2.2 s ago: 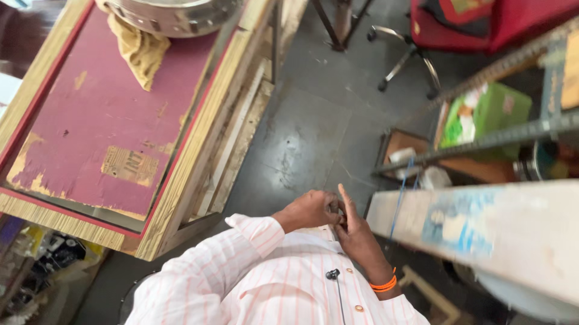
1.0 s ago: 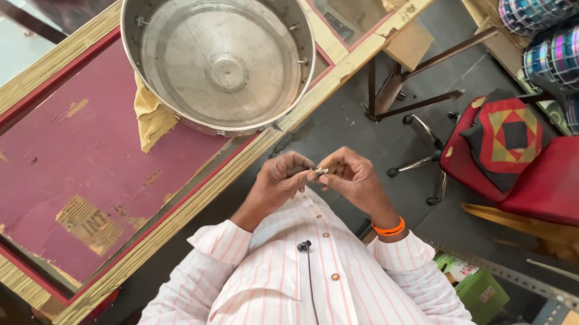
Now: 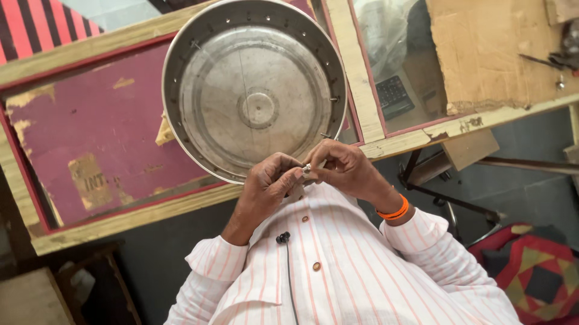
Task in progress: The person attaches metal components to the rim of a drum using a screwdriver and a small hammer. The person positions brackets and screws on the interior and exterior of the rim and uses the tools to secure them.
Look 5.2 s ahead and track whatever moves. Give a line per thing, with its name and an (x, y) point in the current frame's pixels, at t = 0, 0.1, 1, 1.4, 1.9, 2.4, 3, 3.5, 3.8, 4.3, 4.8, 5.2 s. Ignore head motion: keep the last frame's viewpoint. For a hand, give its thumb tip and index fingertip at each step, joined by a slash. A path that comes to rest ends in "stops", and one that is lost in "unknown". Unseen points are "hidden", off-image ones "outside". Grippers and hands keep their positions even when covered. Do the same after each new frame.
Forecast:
steel drum shell: (255, 92) (255, 92) (255, 92) (255, 92) (255, 92) (255, 92) (255, 92) (255, 92) (259, 106) (283, 80) (203, 94) (138, 119)
metal lug bolt: (306, 169) (305, 170) (308, 161) (305, 160) (303, 163) (308, 155) (345, 128) (369, 110) (382, 101) (381, 113) (363, 72) (256, 86)
left hand: (301, 170)/(301, 169) (304, 177)/(300, 170) (306, 164)/(302, 163) (293, 155)/(298, 160) (293, 157)/(298, 162) (289, 155)/(296, 157) (285, 139)/(308, 135) (302, 183)/(285, 163) (302, 176)/(291, 176) (292, 105)/(277, 115) (210, 139)/(223, 139) (214, 151)/(218, 129)
right hand: (310, 171)/(313, 168) (316, 171)/(312, 159) (312, 160)/(314, 161) (313, 154)/(311, 157) (310, 159)/(313, 158) (312, 160)/(318, 156) (303, 150)/(301, 135) (358, 116)/(369, 113) (370, 106)/(376, 95) (380, 118)/(379, 98) (356, 87)/(358, 59) (250, 90)/(243, 73)

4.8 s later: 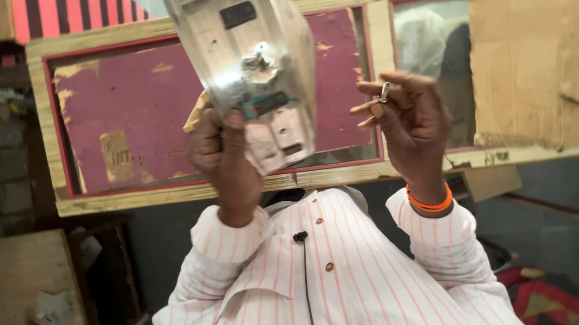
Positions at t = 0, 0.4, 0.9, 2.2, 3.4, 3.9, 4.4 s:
steel drum shell: (249, 72) (211, 80) (197, 63) (268, 93) (247, 71) (243, 72) (250, 70)
metal lug bolt: (385, 93) (288, 82) (275, 70) hidden (304, 11) (273, 29) hidden
flat metal washer: hidden hidden hidden (245, 165) (249, 27) (245, 28) (235, 24)
left hand: (234, 122)/(243, 126) (232, 136)/(240, 117) (226, 121)/(235, 116) (239, 164)/(257, 148) (240, 26)/(235, 19) (239, 27)/(235, 25) (230, 14)/(230, 15)
right hand: (375, 105)/(382, 81) (281, 85)/(279, 69) (276, 76)/(282, 62) (314, 43)/(305, 11) (305, 36)/(292, 28) (272, 38)/(276, 20) (299, 20)/outside

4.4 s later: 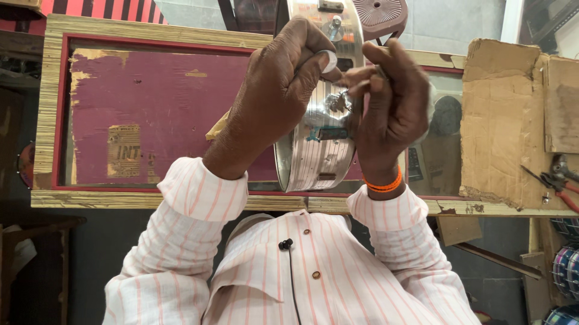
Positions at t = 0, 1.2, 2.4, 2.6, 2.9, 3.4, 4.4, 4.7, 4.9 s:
steel drum shell: (321, 101) (323, 105) (317, 94) (315, 97) (313, 88) (322, 93) (323, 102) stops
metal lug bolt: hidden (361, 59) (330, 49) (324, 57) (333, 48) (396, 104) (374, 118) (360, 109) (353, 107)
flat metal washer: (327, 61) (337, 60) (326, 53) (325, 59) (336, 52) (397, 106) (371, 117) (356, 108) (349, 107)
left hand: (326, 53)/(323, 53) (339, 48)/(337, 45) (310, 59)/(323, 40) (317, 57)/(321, 37) (305, 52)/(283, 38) (336, 118)/(320, 129) (348, 134)/(333, 143) (334, 124)/(322, 138) (332, 126)/(319, 139)
right hand: (381, 68)/(391, 46) (374, 53)/(372, 49) (335, 53)/(338, 49) (327, 61)/(341, 29) (340, 54)/(345, 46) (406, 109)/(406, 97) (372, 126)/(390, 98) (367, 118)/(376, 93) (364, 115)/(357, 99)

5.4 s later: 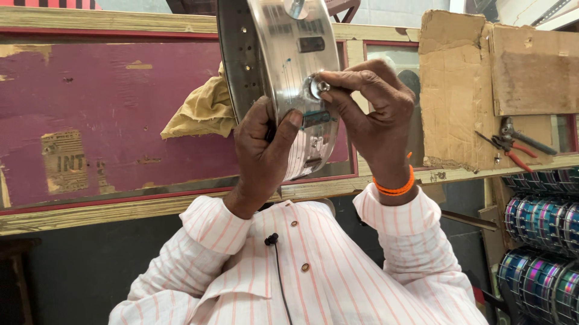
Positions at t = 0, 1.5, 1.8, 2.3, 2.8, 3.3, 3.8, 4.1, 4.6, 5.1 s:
steel drum shell: (280, 81) (268, 89) (269, 90) (267, 93) (268, 93) (265, 94) (266, 93) (287, 87) stops
metal lug bolt: (323, 87) (284, 103) (288, 103) (290, 108) (292, 106) (283, 106) (298, 97) (334, 81) stops
flat metal washer: (318, 86) (284, 101) (287, 100) (288, 105) (289, 103) (283, 103) (296, 94) (330, 81) stops
left hand: (296, 113)/(290, 124) (274, 106)/(272, 91) (277, 108)/(273, 91) (279, 111)/(281, 97) (283, 112)/(284, 97) (274, 108)/(274, 93) (283, 104)/(284, 90) (233, 104)/(243, 96) (273, 95)/(274, 82) (319, 92)/(317, 75)
right hand: (323, 92)/(325, 71) (311, 106)/(332, 68) (316, 91)/(337, 46) (311, 101)/(319, 42) (299, 101)/(319, 54) (326, 87)/(317, 52) (305, 96)/(320, 50) (338, 80)/(348, 41) (342, 84)/(351, 42) (340, 85)/(351, 46)

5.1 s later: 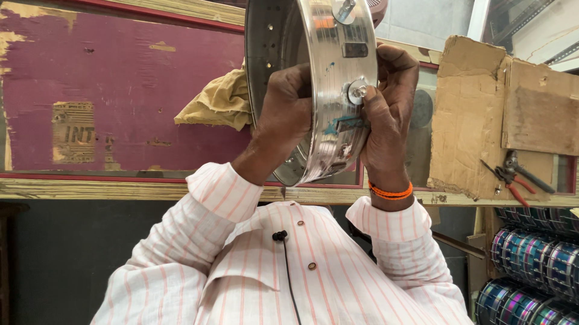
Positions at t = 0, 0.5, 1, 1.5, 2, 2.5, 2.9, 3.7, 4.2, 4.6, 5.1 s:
steel drum shell: (312, 87) (310, 88) (312, 89) (312, 88) (312, 87) (316, 89) (322, 94) (327, 114) (314, 127) (315, 130) (326, 128)
metal lug bolt: (360, 92) (358, 95) (363, 95) hidden hidden hidden (355, 92) (392, 158) (361, 190) (358, 185) (366, 181)
left hand: (344, 97)/(343, 80) (340, 95)/(344, 85) (322, 76)/(336, 82) (353, 93)/(351, 80) (346, 84)/(347, 77) (349, 82)/(355, 89) (347, 81)/(357, 99) (389, 152)/(377, 157) (364, 175)/(363, 175) (354, 166)/(362, 164) (311, 106)/(315, 102)
right hand: (367, 93)/(381, 55) (366, 94)/(380, 58) (367, 93)/(383, 56) (355, 92)/(373, 61) (356, 91)/(370, 74) (346, 96)/(356, 69) (359, 97)/(365, 84) (395, 160)/(399, 155) (367, 191)/(367, 190) (368, 187)/(368, 188) (372, 185)/(371, 187)

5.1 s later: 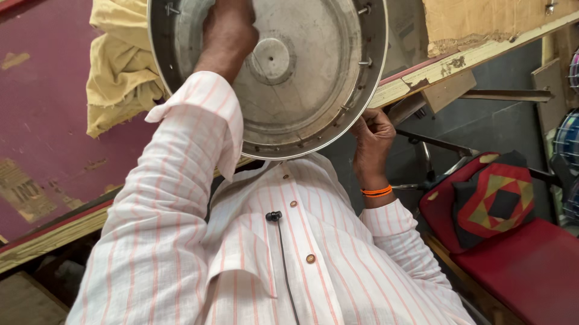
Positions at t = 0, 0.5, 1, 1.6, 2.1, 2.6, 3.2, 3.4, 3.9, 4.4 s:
steel drum shell: (269, 58) (266, 57) (263, 58) (253, 56) (243, 29) (236, 12) (232, 11) (235, 15) (230, 43) (255, 58)
metal lug bolt: (347, 110) (345, 104) (346, 104) (345, 107) (338, 103) (327, 93) (324, 93) (331, 94) (341, 96) hidden
left hand: (247, 26)/(249, 17) (241, 58)/(242, 44) (299, 72)/(308, 67) (333, 93)/(335, 91) (322, 100)/(331, 94) (318, 87)/(321, 88) (315, 86)/(317, 83) (321, 90)/(326, 82) (324, 98)/(332, 89) (342, 101)/(337, 100)
right hand: (356, 113)/(357, 115) (354, 106)/(355, 109) (355, 107)/(355, 110) (351, 108)/(350, 109) (343, 106)/(347, 103) (335, 99)/(340, 94) (330, 100)/(335, 93) (343, 90)/(341, 91) (357, 88)/(341, 98) (360, 97)/(352, 100)

